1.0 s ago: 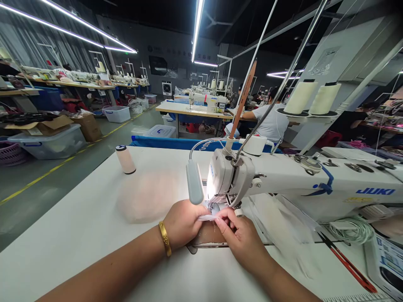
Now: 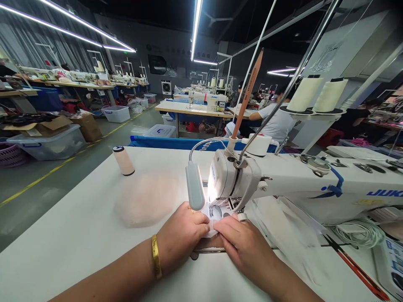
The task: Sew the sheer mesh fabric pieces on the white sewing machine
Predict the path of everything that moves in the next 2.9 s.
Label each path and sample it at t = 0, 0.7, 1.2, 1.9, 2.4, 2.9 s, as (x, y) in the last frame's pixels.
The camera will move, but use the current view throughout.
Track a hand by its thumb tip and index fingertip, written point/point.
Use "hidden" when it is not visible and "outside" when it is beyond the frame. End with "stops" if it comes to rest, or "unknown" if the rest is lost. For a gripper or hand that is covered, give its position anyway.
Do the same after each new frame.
sheer white mesh fabric piece: (211, 228) (212, 224) (211, 219) (221, 228) (219, 228) (215, 227)
left hand: (203, 231)/(205, 239) (204, 223)/(204, 233) (203, 219)/(202, 227) (195, 222)/(194, 229) (209, 240)/(218, 240) (203, 228)/(211, 236)
right hand: (227, 232)/(217, 239) (229, 228)/(215, 233) (229, 226)/(213, 223) (241, 217)/(234, 225) (237, 225)/(224, 227) (232, 234)/(214, 234)

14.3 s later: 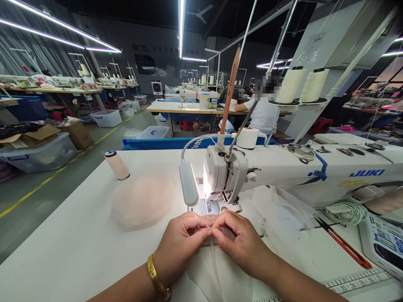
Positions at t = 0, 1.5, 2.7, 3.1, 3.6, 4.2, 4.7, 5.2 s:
left hand: (214, 228)/(217, 228) (209, 229)/(206, 242) (212, 228)/(217, 236) (212, 228)/(216, 237) (213, 230)/(217, 229) (219, 231)/(211, 227) (216, 233)/(207, 238) (217, 230)/(207, 239)

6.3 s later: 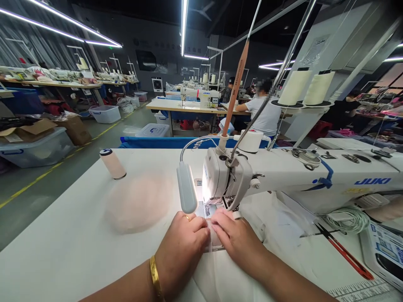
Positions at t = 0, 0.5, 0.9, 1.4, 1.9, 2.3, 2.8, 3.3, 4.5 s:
sheer white mesh fabric piece: (214, 260) (214, 251) (214, 249) (213, 241) (213, 219) (213, 229) (214, 237) (212, 231) (209, 218)
left hand: (203, 229)/(204, 243) (206, 229)/(211, 230) (203, 228)/(207, 232) (197, 241)/(199, 250) (205, 228)/(211, 232) (211, 235)/(203, 251) (210, 241)/(211, 255) (204, 226)/(205, 238) (199, 216)/(208, 221)
right hand: (219, 223)/(214, 229) (222, 221)/(210, 221) (220, 220)/(209, 218) (222, 252)/(221, 252) (225, 216)/(222, 231) (222, 228)/(227, 243) (217, 249)/(222, 252) (216, 242)/(213, 236) (221, 218)/(213, 227)

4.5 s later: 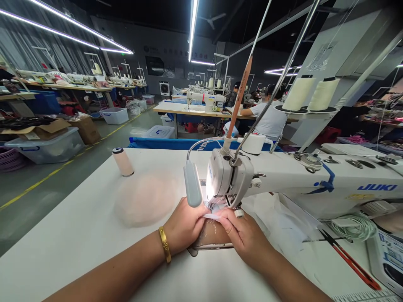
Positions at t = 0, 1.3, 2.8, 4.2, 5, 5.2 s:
sheer white mesh fabric piece: (212, 216) (213, 225) (213, 232) (211, 227) (205, 214) (202, 227)
left hand: (202, 214)/(211, 219) (203, 220)/(207, 228) (207, 234)/(203, 242) (199, 233)/(202, 242) (202, 224)/(202, 214) (197, 238)/(195, 242)
right hand: (224, 217)/(215, 225) (219, 230)/(217, 233) (228, 235)/(218, 244) (223, 230)/(212, 236) (229, 225)/(210, 218) (216, 239)/(197, 233)

